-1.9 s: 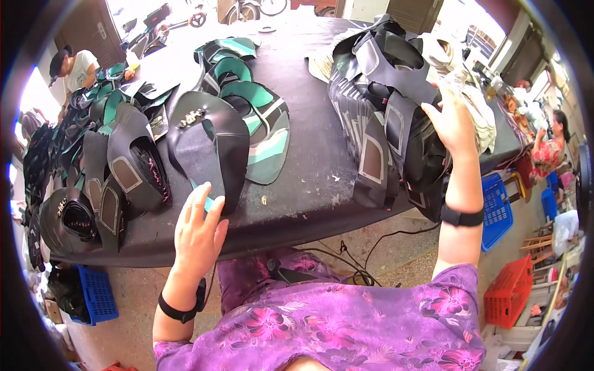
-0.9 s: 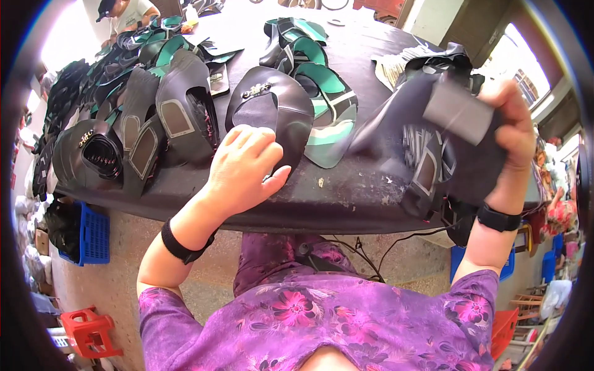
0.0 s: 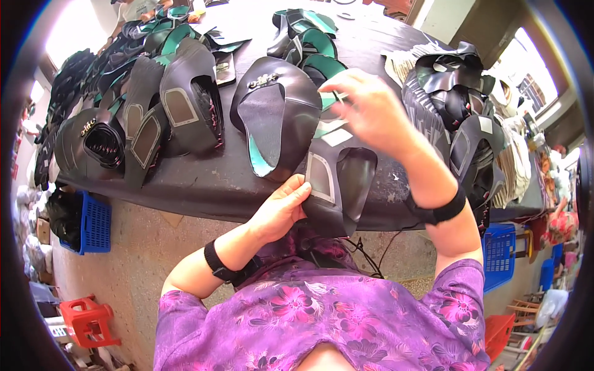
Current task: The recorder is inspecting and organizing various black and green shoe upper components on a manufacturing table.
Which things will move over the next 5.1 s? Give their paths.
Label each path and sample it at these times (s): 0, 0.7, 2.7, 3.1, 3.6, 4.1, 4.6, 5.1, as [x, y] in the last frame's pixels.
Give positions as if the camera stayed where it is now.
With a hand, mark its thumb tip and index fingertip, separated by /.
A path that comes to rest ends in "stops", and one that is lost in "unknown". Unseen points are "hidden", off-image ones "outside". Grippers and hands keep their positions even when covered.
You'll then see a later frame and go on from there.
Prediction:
black shoe upper with gold buckle: [277, 113] [320, 87] [353, 160] [357, 166] [355, 163] [357, 152] [358, 151] [358, 146]
dark gray shoe lining with patches: [339, 181] [335, 188] [355, 177] [357, 179] [359, 177] [360, 168] [362, 165] hidden
left hand: [306, 185]/[317, 183] [313, 192]/[329, 175] [328, 235]/[333, 231] [337, 263]/[341, 238] [338, 235]/[339, 221] [337, 224]/[342, 203] [343, 221]/[344, 207] [345, 209]/[343, 196]
right hand: [333, 111]/[323, 93] [330, 160]/[333, 98] [350, 258]/[353, 238] [354, 256]/[360, 229] [355, 242]/[359, 218] [353, 234]/[356, 207] [355, 230]/[355, 207] [357, 219]/[358, 196]

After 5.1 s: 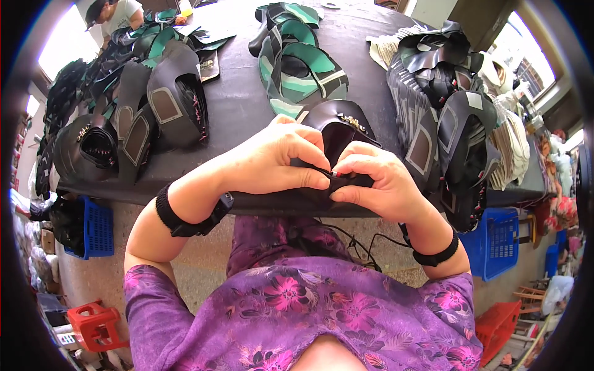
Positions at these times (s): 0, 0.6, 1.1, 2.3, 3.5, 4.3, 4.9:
black shoe upper with gold buckle: [338, 128] [339, 124] [340, 122] [336, 133] [329, 181] [336, 188] [363, 170]
dark gray shoe lining with patches: hidden hidden hidden hidden [326, 162] [327, 164] [340, 161]
left hand: [322, 190]/[321, 178] [324, 178]/[325, 163] [331, 173]/[331, 164] [321, 224]/[304, 201] [286, 233]/[286, 220] [287, 213]/[283, 210] [302, 232]/[307, 219]
right hand: [336, 200]/[335, 176] [336, 191]/[338, 168] [340, 179]/[343, 163] [335, 196]/[327, 168] [358, 181]/[338, 172] [386, 196]/[365, 183] [368, 195]/[360, 170]

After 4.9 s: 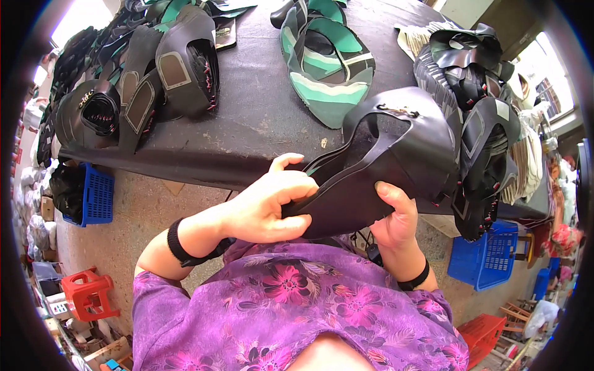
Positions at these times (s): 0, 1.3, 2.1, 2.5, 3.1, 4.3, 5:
black shoe upper with gold buckle: [385, 162] [349, 129] [334, 125] [328, 112] [342, 111] [362, 152] [353, 159]
left hand: [311, 221]/[318, 207] [315, 86]/[325, 84] [304, 159]/[321, 141] [323, 170]/[331, 164] [316, 172]/[322, 176] [343, 173]/[347, 160] [346, 173]/[367, 155]
right hand: [386, 189]/[381, 162] [377, 166]/[364, 150] [383, 115]/[376, 110] [370, 198]/[376, 160] [341, 224]/[348, 219] [396, 200]/[411, 203] [368, 199]/[373, 176]

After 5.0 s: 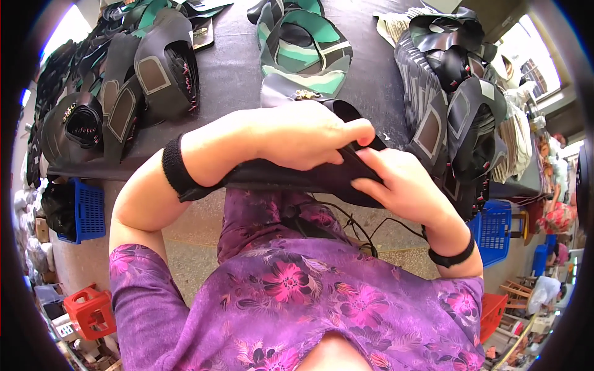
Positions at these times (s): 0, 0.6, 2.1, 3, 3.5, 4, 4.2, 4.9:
black shoe upper with gold buckle: [339, 148] [311, 140] [315, 142] [295, 110] [295, 113] [303, 118] [303, 117] [306, 114]
left hand: [333, 163]/[353, 143] [259, 118]/[303, 114] [294, 128]/[315, 122] [264, 124]/[278, 116] [244, 128]/[259, 120] [253, 131]/[265, 123] [250, 129]/[262, 121] [252, 123]/[260, 100]
right hand: [358, 187]/[361, 164] [328, 185]/[323, 145] [334, 188]/[339, 166] [366, 154]/[376, 119] [367, 146]/[357, 102] [366, 151]/[345, 139] [359, 145]/[346, 134] [364, 148]/[375, 105]

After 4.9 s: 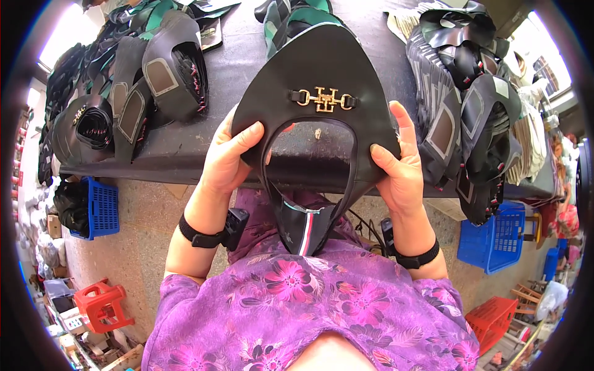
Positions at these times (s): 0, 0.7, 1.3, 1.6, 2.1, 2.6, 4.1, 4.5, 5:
black shoe upper with gold buckle: [314, 113] [331, 112] [345, 120] [349, 126] [310, 100] [311, 107] [323, 104] [336, 65] [326, 66]
dark gray shoe lining with patches: hidden hidden hidden [328, 192] [322, 135] [333, 116] [356, 107] [360, 48] [341, 46]
left hand: [258, 124]/[267, 100] [259, 121]/[275, 92] [260, 121]/[290, 89] [264, 153]/[300, 112] [267, 139]/[294, 124] [275, 145]/[294, 128] [245, 132]/[258, 115] [287, 150]/[289, 130] [253, 146]/[255, 140]
right hand: [374, 148]/[386, 104] [410, 139]/[383, 104] [418, 152]/[384, 127] [414, 166]/[392, 114] [373, 137]/[351, 121] [318, 168]/[298, 141] [301, 184]/[279, 145] [303, 131]/[304, 122] [317, 135]/[303, 123]

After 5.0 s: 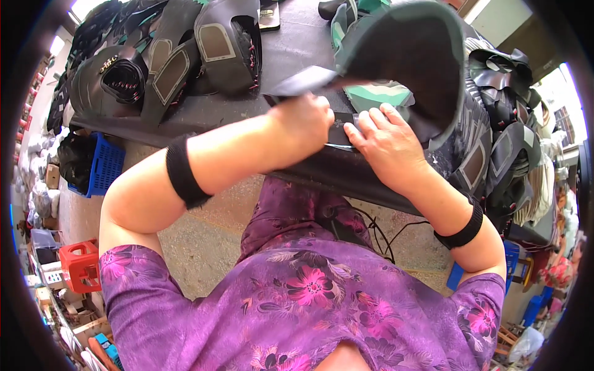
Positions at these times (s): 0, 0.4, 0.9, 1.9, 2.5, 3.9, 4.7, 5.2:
black shoe upper with gold buckle: [390, 79] [354, 89] [313, 60] [314, 92] [317, 90] [319, 84] [374, 160] [368, 114]
dark gray shoe lining with patches: [408, 65] [362, 79] [302, 38] [301, 75] [302, 78] [306, 61] [381, 224] hidden
left hand: [301, 137]/[303, 132] [303, 139]/[313, 130] [319, 148]/[327, 133] [337, 160]/[344, 138] [341, 149]/[351, 132] [284, 139]/[311, 119] [349, 143]/[371, 114] [258, 78]/[289, 56]
right hand: [366, 142]/[355, 127] [370, 149]/[352, 133] [358, 131]/[356, 121] [378, 158]/[380, 153] [379, 152]/[379, 150] [386, 144]/[385, 144] [436, 155]/[432, 134] [452, 110]/[441, 95]

